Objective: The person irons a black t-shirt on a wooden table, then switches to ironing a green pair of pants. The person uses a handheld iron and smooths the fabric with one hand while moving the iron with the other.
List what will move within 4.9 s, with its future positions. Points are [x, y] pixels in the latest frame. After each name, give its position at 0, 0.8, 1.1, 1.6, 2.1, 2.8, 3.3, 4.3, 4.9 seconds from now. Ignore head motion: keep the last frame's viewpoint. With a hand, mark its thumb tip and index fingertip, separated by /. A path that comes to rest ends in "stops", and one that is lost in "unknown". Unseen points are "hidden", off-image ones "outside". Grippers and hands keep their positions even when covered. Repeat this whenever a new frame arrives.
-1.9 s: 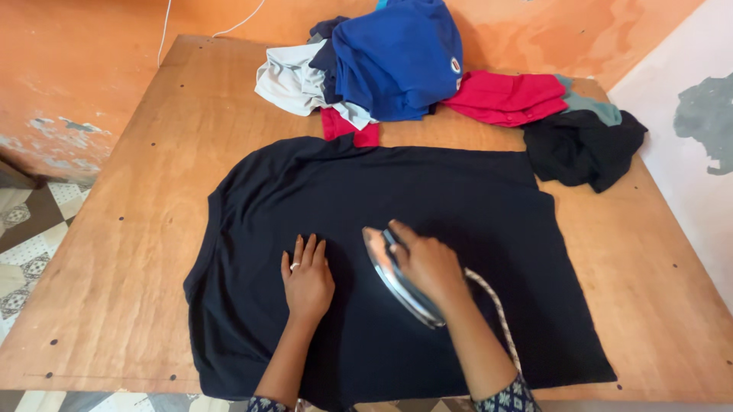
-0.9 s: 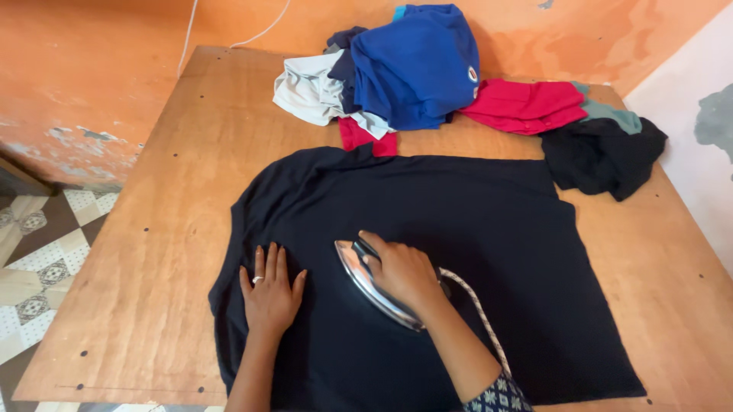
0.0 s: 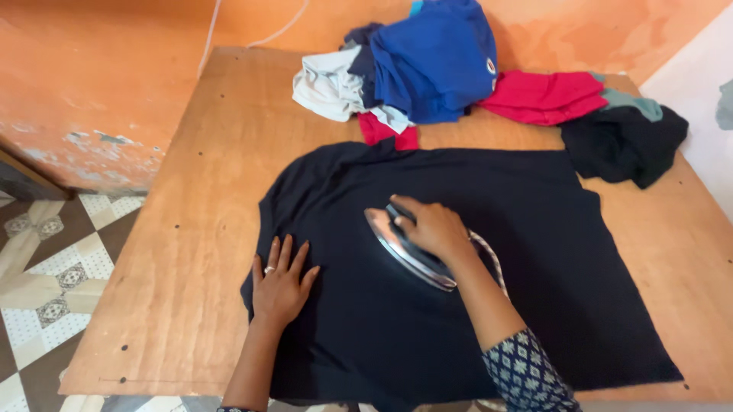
black and chrome clothes iron: [410, 247] [367, 284] [484, 250] [484, 258] [459, 282] [511, 270] [573, 262] [573, 270] outside
black t-shirt: [447, 275] [447, 275] [447, 275] [447, 275] [447, 275] [447, 275] [447, 275] [447, 275] [458, 265]
left hand: [316, 267]/[304, 241] [296, 268]/[297, 246] [300, 272]/[296, 248] [300, 271]/[294, 247] [299, 270]/[291, 248] [388, 266]/[371, 237] [391, 268]/[374, 241] [393, 272]/[372, 246] [387, 255]/[372, 256]
right hand: [399, 221]/[394, 198] [355, 279]/[343, 255] [480, 219]/[484, 199] [479, 219]/[488, 203] [447, 253]/[449, 230] [501, 231]/[507, 211] [568, 222]/[579, 206] [555, 246]/[565, 242] outside

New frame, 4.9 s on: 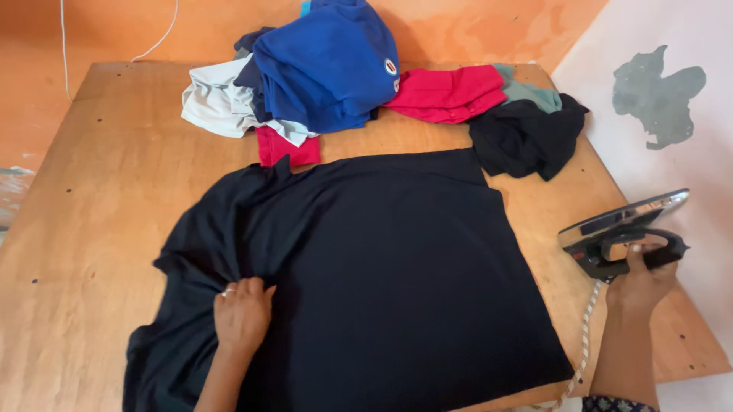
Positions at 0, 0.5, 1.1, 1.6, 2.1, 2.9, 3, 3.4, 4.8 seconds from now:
black and chrome clothes iron: [622, 236] [624, 226] [647, 218] stops
black t-shirt: [349, 288] [381, 294] [238, 147] [215, 146] stops
green pants: [529, 93] [529, 93] [529, 93] [538, 87] [598, 18] [412, 222] [405, 232] [380, 247] [336, 299]
left hand: [275, 287]/[257, 291] [339, 358]/[332, 331] [227, 58]/[199, 32] [278, 262]/[271, 252] [311, 246]/[302, 227] [376, 199]/[364, 173] [388, 210]/[368, 194] [367, 218]/[356, 200] [234, 278]/[227, 236]
right hand: [631, 245]/[650, 243] [612, 249]/[647, 239] [554, 98]/[548, 95] [517, 114]/[525, 102] outside [454, 216]/[456, 211] [436, 253]/[450, 230] [449, 280]/[428, 263] [484, 240]/[476, 210]

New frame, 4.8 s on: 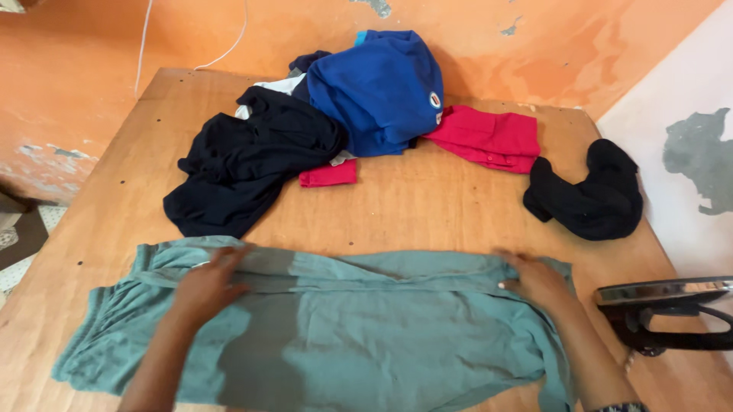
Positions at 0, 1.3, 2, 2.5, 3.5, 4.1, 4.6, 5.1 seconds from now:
black and chrome clothes iron: [667, 314] [667, 314] [628, 263] [587, 277] [384, 320] [423, 344] [477, 346] [394, 283]
green pants: [338, 330] [356, 312] [356, 312] [356, 312] [358, 296] [359, 292] [345, 309] [347, 306]
left hand: [242, 290]/[243, 248] [354, 315]/[341, 277] [362, 365]/[356, 320] [351, 394]/[347, 341] [294, 251]/[294, 229] [272, 333]/[249, 289] [308, 368]/[306, 317] [399, 403]/[397, 391]
right hand: [504, 288]/[499, 255] [508, 288]/[511, 267] [653, 264]/[670, 274] [628, 286]/[639, 275] [399, 296]/[392, 269] [441, 322]/[434, 291] [497, 311]/[500, 279] [384, 246]/[382, 227]

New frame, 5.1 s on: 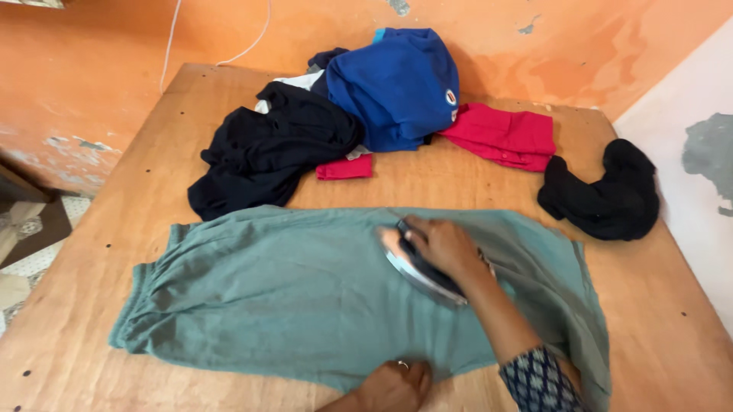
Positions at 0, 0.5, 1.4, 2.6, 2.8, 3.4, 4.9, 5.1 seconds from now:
black and chrome clothes iron: [424, 263] [427, 275] [414, 280] [393, 321] [407, 289] [412, 313] [350, 270] [347, 264]
left hand: [415, 391]/[414, 380] [368, 295]/[368, 292] [338, 251]/[329, 221] [348, 277]/[340, 251] [347, 278]/[341, 252] [348, 277]/[339, 252] [299, 267]/[294, 244] [295, 267]/[292, 245]
right hand: [408, 235]/[406, 217] [414, 245]/[413, 228] [408, 249]/[412, 231] [388, 289]/[389, 261] [403, 259]/[406, 234] [405, 282]/[412, 264] [340, 240]/[350, 224] [337, 237]/[346, 221]

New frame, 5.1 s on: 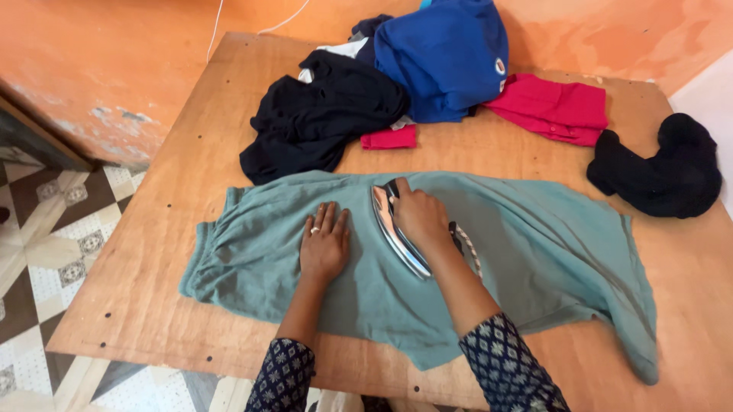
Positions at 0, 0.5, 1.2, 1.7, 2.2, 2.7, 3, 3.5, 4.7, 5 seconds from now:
black and chrome clothes iron: [402, 229] [405, 236] [502, 265] [511, 282] [491, 308] [485, 273] [479, 263] [450, 279] [448, 253] [457, 288]
left hand: [347, 232]/[344, 210] [342, 234]/[344, 217] [356, 240]/[347, 218] [430, 270]/[419, 240] [428, 271]/[417, 241] [425, 272]/[415, 242] [385, 271]/[368, 240] [364, 262]/[346, 233] [358, 266]/[342, 237] [358, 267]/[341, 237]
right hand: [393, 202]/[401, 187] [396, 207]/[401, 192] [500, 227]/[510, 210] [510, 248]/[517, 225] [490, 279]/[492, 253] [485, 242]/[489, 220] [476, 232]/[481, 210] [447, 253]/[452, 228] [444, 217]/[450, 198] [453, 256]/[458, 232]

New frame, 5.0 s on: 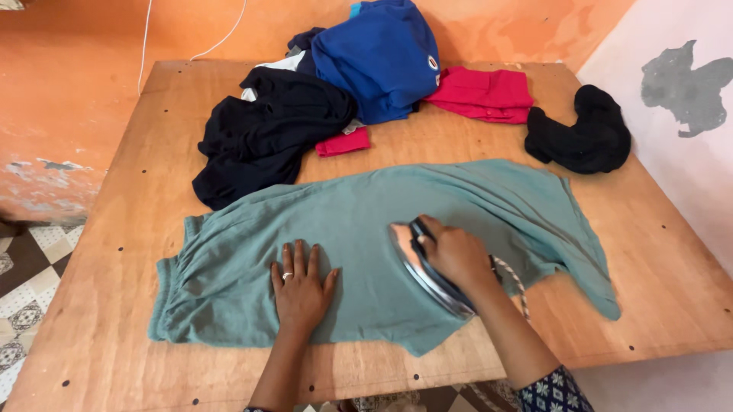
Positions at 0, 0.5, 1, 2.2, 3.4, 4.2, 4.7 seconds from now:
black and chrome clothes iron: [432, 268] [423, 261] [422, 248] [434, 246] [554, 213] [506, 195] [461, 188]
left hand: [335, 270]/[313, 245] [336, 270]/[313, 246] [335, 272]/[314, 247] [379, 262]/[365, 234] [396, 257]/[377, 233] [399, 256]/[379, 232] [421, 231]/[402, 208]
right hand: [422, 239]/[422, 217] [415, 234]/[415, 213] [413, 217]/[418, 199] [436, 239]/[430, 200] [556, 182]/[564, 159] [499, 167]/[500, 143] [450, 156]/[450, 137]

